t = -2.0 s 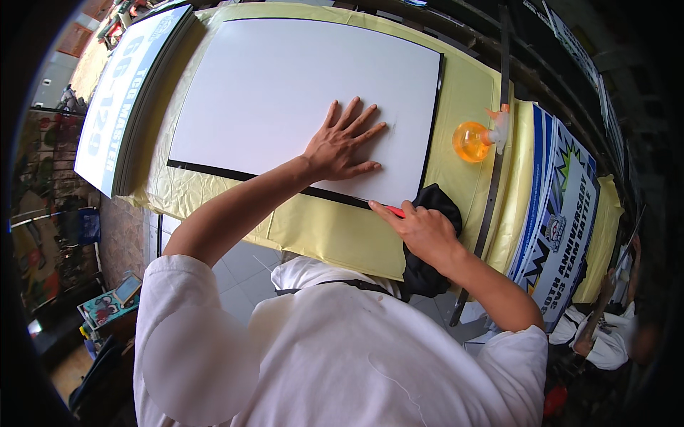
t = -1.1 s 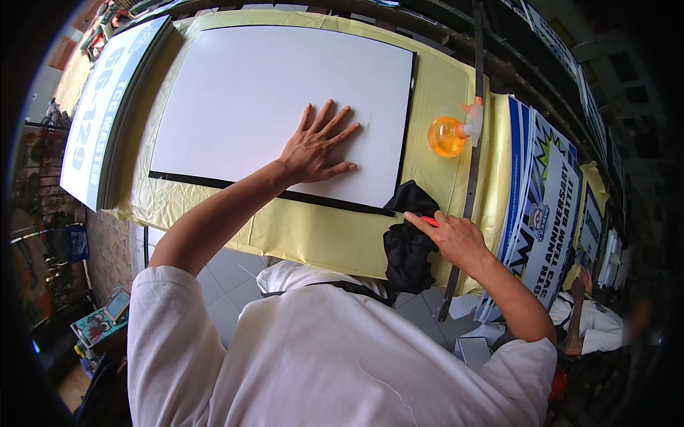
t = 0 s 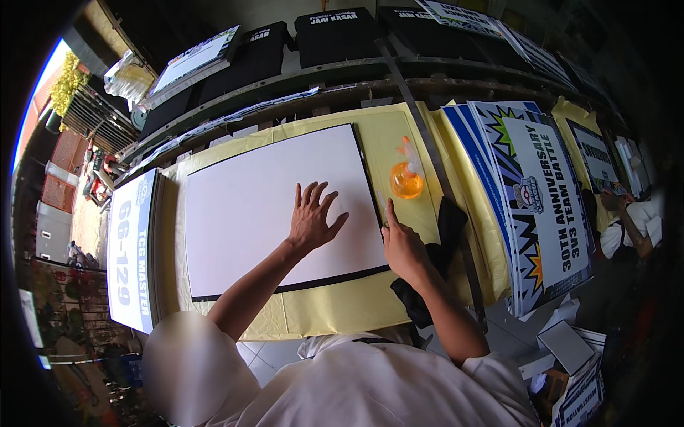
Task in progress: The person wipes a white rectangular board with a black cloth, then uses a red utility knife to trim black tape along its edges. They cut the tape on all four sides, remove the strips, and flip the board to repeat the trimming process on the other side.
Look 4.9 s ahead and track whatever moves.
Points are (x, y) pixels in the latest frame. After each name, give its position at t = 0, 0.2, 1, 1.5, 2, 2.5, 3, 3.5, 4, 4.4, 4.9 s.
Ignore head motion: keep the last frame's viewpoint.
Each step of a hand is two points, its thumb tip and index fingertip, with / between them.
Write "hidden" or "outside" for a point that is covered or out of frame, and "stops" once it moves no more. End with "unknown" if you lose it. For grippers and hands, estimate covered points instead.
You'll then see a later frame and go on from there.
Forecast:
red utility knife: (386, 226) (362, 164) (355, 133) (354, 132) (359, 147) (362, 161) (370, 185) (379, 216) (389, 252) (398, 285) (413, 276)
left hand: (344, 216)/(336, 191) (350, 172)/(344, 154) (358, 173)/(351, 147) stops
right hand: (385, 231)/(391, 202) (360, 182)/(369, 160) (353, 151)/(358, 136) (354, 149)/(357, 136) (360, 164)/(362, 150) (364, 178)/(366, 162) (371, 202)/(373, 183) (380, 232)/(382, 210) (393, 277)/(394, 251) (399, 310)/(402, 282) (407, 297)/(416, 268)

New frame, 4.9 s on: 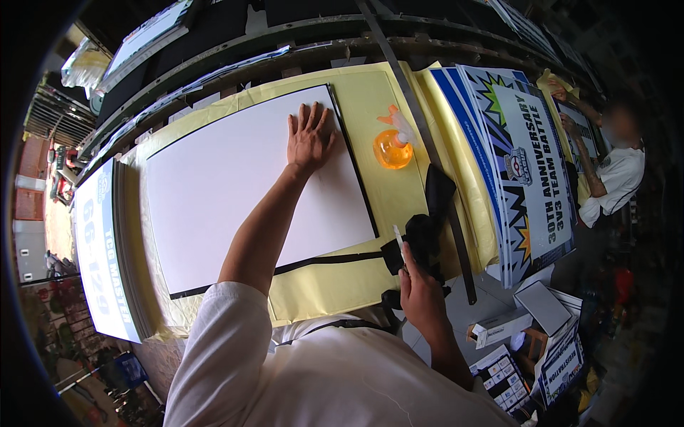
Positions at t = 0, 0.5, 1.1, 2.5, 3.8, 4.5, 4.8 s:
red utility knife: (403, 250) (337, 110) (331, 95) (385, 258) (411, 249) (424, 256) (417, 256)
black cloth: (424, 237) (424, 237) (424, 237) (424, 237) (423, 235) (437, 242) (438, 247)
left hand: (332, 133)/(326, 107) (334, 136)/(325, 109) (335, 137)/(328, 110) (331, 132)/(325, 107) (164, 248)/(152, 255) (163, 270)/(163, 290) (162, 272)/(162, 288)
right hand: (398, 272)/(406, 241) (336, 129)/(342, 110) (331, 112)/(335, 96) (385, 283)/(388, 255) (401, 252)/(412, 248) (415, 259)/(426, 254) (406, 257)/(417, 253)

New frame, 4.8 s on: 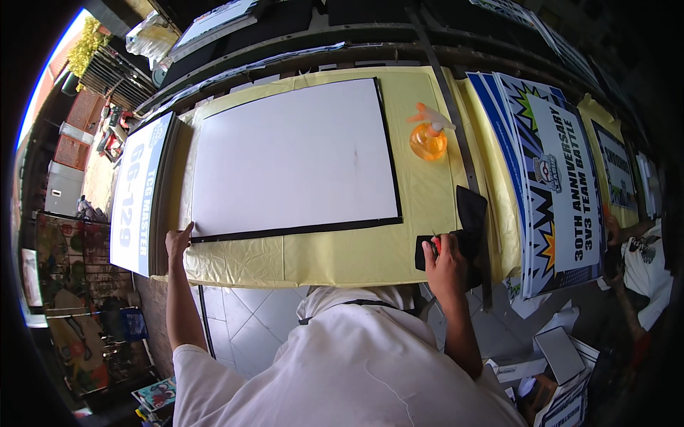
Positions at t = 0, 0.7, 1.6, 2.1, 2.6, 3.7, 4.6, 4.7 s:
red utility knife: (436, 244) (420, 227) (399, 226) (390, 232) (291, 219) (173, 270) (290, 221) (291, 221)
long black tape strip: (294, 231) (294, 231) (294, 231) (269, 234) (234, 232) (223, 239) (184, 240) (184, 240)
left hand: (191, 223)/(187, 239) (292, 245)/(289, 234) (278, 249)/(274, 238) (248, 249)/(242, 239) (255, 248)/(245, 232) (197, 250)/(195, 246) (137, 240)/(141, 240) (134, 240)/(139, 241)
right hand: (425, 243)/(437, 242) (406, 232)/(421, 229) (382, 228)/(402, 225) (372, 230)/(383, 232) (271, 226)/(282, 223) (183, 277)/(175, 261) (281, 229)/(294, 223) (281, 229)/(294, 224)

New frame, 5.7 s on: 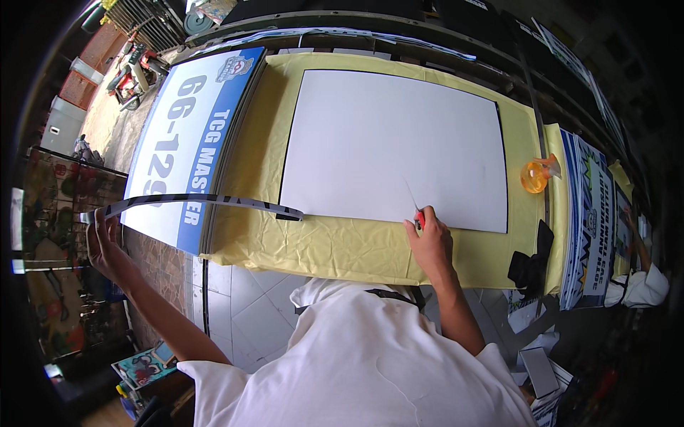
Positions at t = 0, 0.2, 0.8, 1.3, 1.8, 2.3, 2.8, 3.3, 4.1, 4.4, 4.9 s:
red utility knife: (419, 217) (419, 216) (421, 213) (422, 212) (386, 197) (285, 144) (249, 158) (243, 168) (229, 180) (229, 183) (227, 187)
long black tape strip: (192, 197) (187, 207) (174, 220) (161, 219) (179, 255) (204, 310) (202, 321) (215, 317) (281, 279) (290, 276) (291, 277)
left hand: (98, 216)/(102, 211) (83, 229)/(85, 219) (67, 238)/(67, 228) (51, 240)/(50, 225) (74, 309)/(73, 297) (137, 378)/(141, 375) (161, 395)/(164, 393) (174, 400)/(183, 398) (367, 233)/(360, 235) (360, 217)/(355, 220) (361, 219)/(356, 222)
right hand: (408, 222)/(421, 219) (407, 221)/(421, 219) (408, 218)/(422, 216) (410, 217)/(423, 216) (378, 207)/(388, 197) (309, 197)/(308, 172) (294, 196)/(283, 177) (288, 194)/(275, 183) (283, 199)/(266, 193) stops

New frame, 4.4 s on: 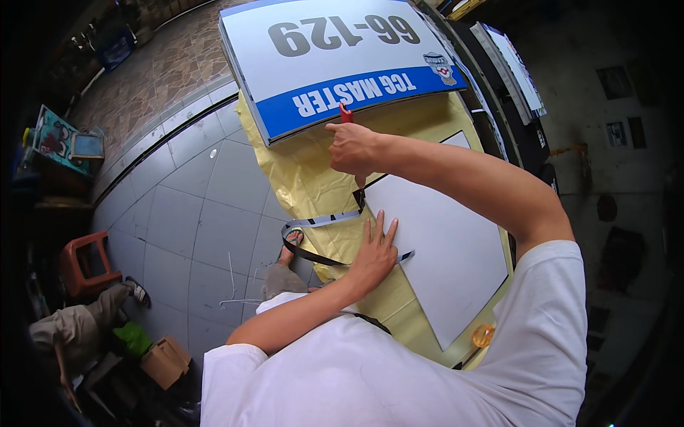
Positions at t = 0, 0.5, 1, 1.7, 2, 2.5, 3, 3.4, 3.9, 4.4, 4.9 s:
red utility knife: (347, 121) (342, 121) (370, 113) (436, 249) (386, 280) (420, 315) (428, 352) (512, 311) (530, 208) (521, 204) (437, 321)
long black tape strip: (285, 232) (284, 234) (285, 232) (163, 258) (360, 241) (389, 233) (451, 248) (520, 174) (490, 120) (484, 124) hidden
left hand: (390, 255)/(382, 252) (388, 257)/(380, 254) (390, 258)/(382, 255) (65, 262)/(76, 264) (361, 295)/(352, 292) (400, 65)/(387, 69) (513, 38)/(496, 50) (510, 39)/(488, 39) (457, 52)/(448, 48) (446, 60)/(447, 38) (467, 198)/(475, 188)
right hand: (366, 185)/(357, 165) (364, 184)/(355, 164) (357, 177)/(359, 162) (430, 255)/(423, 263) (350, 304)/(357, 278) (392, 314)/(399, 323) (411, 344)/(416, 354) (499, 297)/(506, 310) (520, 196)/(528, 203) (512, 196)/(518, 206) (441, 309)/(437, 311)

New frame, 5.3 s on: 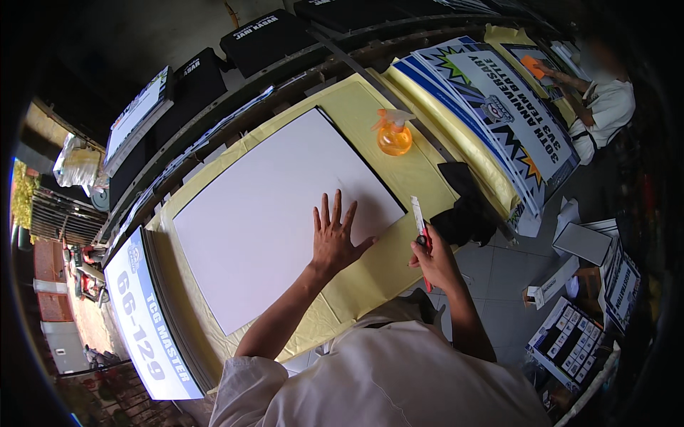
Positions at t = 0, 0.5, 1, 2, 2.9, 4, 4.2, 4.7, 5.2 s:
red utility knife: (423, 241) (441, 240) (426, 220) (425, 197) (324, 70) (313, 75) (312, 75) (302, 73) (305, 66)
right hand: (414, 244)/(417, 228) (433, 241)/(432, 227) (418, 229)/(424, 210) (428, 210)/(423, 197) (340, 113)/(335, 98) (335, 113)/(331, 100) (333, 113)/(330, 100) (328, 108)/(325, 96) (324, 105)/(322, 92)

